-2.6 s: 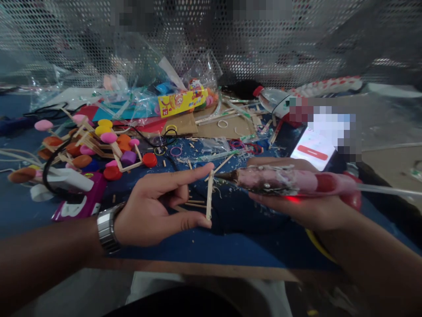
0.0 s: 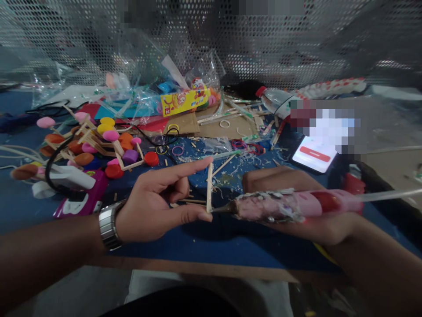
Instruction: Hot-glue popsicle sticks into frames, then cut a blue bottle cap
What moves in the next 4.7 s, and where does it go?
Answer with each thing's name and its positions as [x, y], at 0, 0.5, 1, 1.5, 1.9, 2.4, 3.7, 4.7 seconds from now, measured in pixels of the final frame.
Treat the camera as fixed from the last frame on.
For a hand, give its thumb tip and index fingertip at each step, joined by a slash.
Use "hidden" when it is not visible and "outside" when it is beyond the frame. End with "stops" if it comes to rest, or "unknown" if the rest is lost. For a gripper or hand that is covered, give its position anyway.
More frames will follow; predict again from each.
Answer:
pink hot glue gun: [295, 205] [295, 204] [296, 203] [299, 202] [297, 200] [302, 199] [298, 195] [293, 192]
left hand: [215, 217]/[225, 155] [215, 218]/[224, 156] [215, 218]/[223, 157] [215, 219]/[224, 158] [215, 218]/[224, 159] [215, 219]/[225, 159] [216, 223]/[225, 162] [216, 224]/[223, 164]
right hand: [265, 223]/[257, 229] [261, 217]/[257, 225] [264, 218]/[254, 224] [264, 218]/[260, 226] [259, 214]/[251, 223] [255, 211]/[255, 222] [247, 205]/[242, 213] [247, 201]/[230, 202]

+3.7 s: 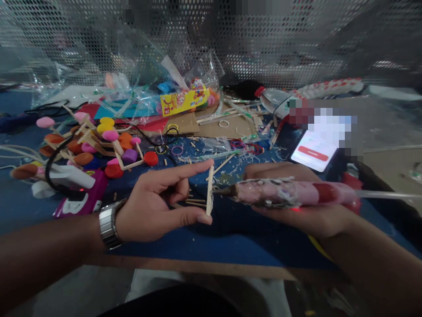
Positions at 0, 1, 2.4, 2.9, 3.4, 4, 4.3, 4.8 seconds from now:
pink hot glue gun: [295, 194] [290, 191] [296, 181] [295, 186] [294, 193] [295, 194] [294, 197] [294, 203]
right hand: [245, 204]/[240, 212] [245, 200]/[229, 200] [245, 190]/[232, 184] [247, 195]/[229, 190] [245, 200]/[238, 207] [246, 202]/[238, 208] [246, 205]/[248, 216] [253, 213]/[258, 222]

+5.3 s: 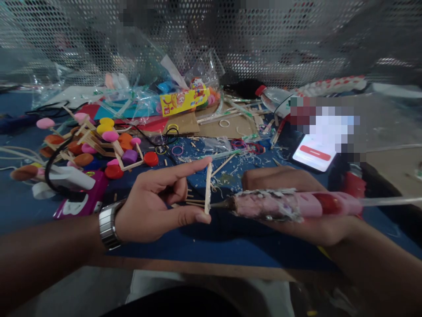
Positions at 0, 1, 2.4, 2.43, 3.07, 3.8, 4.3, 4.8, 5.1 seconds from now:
pink hot glue gun: [296, 205] [297, 206] [294, 186] [296, 187] [296, 201] [290, 187] [286, 196] [288, 184] [291, 183]
right hand: [260, 216]/[261, 223] [254, 216]/[257, 226] [253, 199]/[229, 192] [253, 198]/[229, 191] [246, 213]/[251, 225] [246, 199]/[230, 193] [239, 204]/[238, 211] [240, 194]/[223, 184] [246, 195]/[227, 186]

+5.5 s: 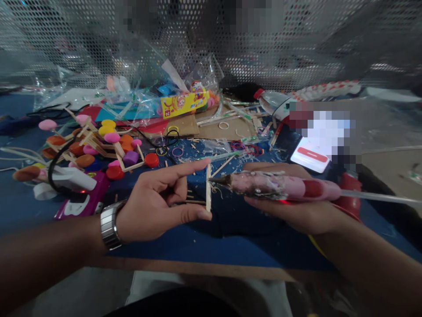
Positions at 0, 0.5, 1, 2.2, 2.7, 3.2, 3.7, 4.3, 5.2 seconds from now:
short wooden stick bundle: [208, 188] [208, 188] [208, 187] [185, 158] [201, 175] [202, 176] [203, 178] [201, 176] [201, 173]
pink hot glue gun: [285, 188] [284, 176] [285, 186] [260, 163] [266, 166] [268, 166] [270, 168] [262, 168] [274, 172]
left hand: [214, 214]/[217, 158] [214, 215]/[219, 159] [213, 215]/[215, 158] [196, 173]/[183, 141] [210, 196]/[202, 154] [209, 200]/[203, 153] [212, 204]/[211, 156] [210, 200]/[207, 151] [207, 197]/[202, 151]
right hand: [238, 199]/[220, 188] [239, 187]/[226, 173] [240, 199]/[222, 188] [236, 172]/[238, 182] [267, 177]/[246, 188] [263, 178]/[247, 189] [258, 180]/[234, 177] [244, 179]/[230, 181] [264, 189]/[228, 172]

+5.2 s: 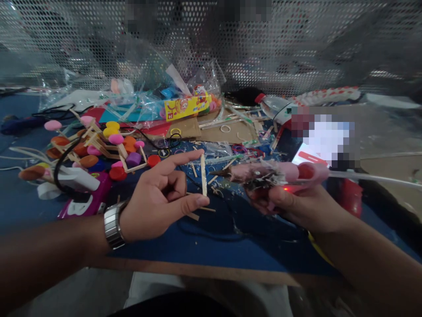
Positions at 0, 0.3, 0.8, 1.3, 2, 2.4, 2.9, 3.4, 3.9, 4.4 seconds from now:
short wooden stick bundle: [204, 175] [206, 180] [205, 178] [203, 176] [207, 181] [205, 177] [207, 180] [205, 178] [208, 184] [208, 181]
pink hot glue gun: [277, 175] [273, 176] [274, 175] [275, 174] [275, 176] [273, 174] [278, 176] [277, 175] [257, 175] [283, 177]
left hand: [210, 198]/[206, 153] [211, 203]/[208, 157] [212, 201]/[209, 156] [210, 199]/[203, 153] [213, 205]/[211, 157] [212, 200]/[210, 152] [214, 203]/[211, 156] [213, 204]/[211, 155] [215, 208]/[213, 159] [214, 205]/[214, 159]
right hand: [267, 192]/[231, 174] [260, 193]/[228, 177] [262, 193]/[232, 174] [260, 189]/[236, 171] [266, 195]/[237, 177] [257, 189]/[227, 174] [266, 192]/[235, 175] [265, 190]/[237, 171] [241, 186]/[220, 174] [272, 194]/[241, 178]

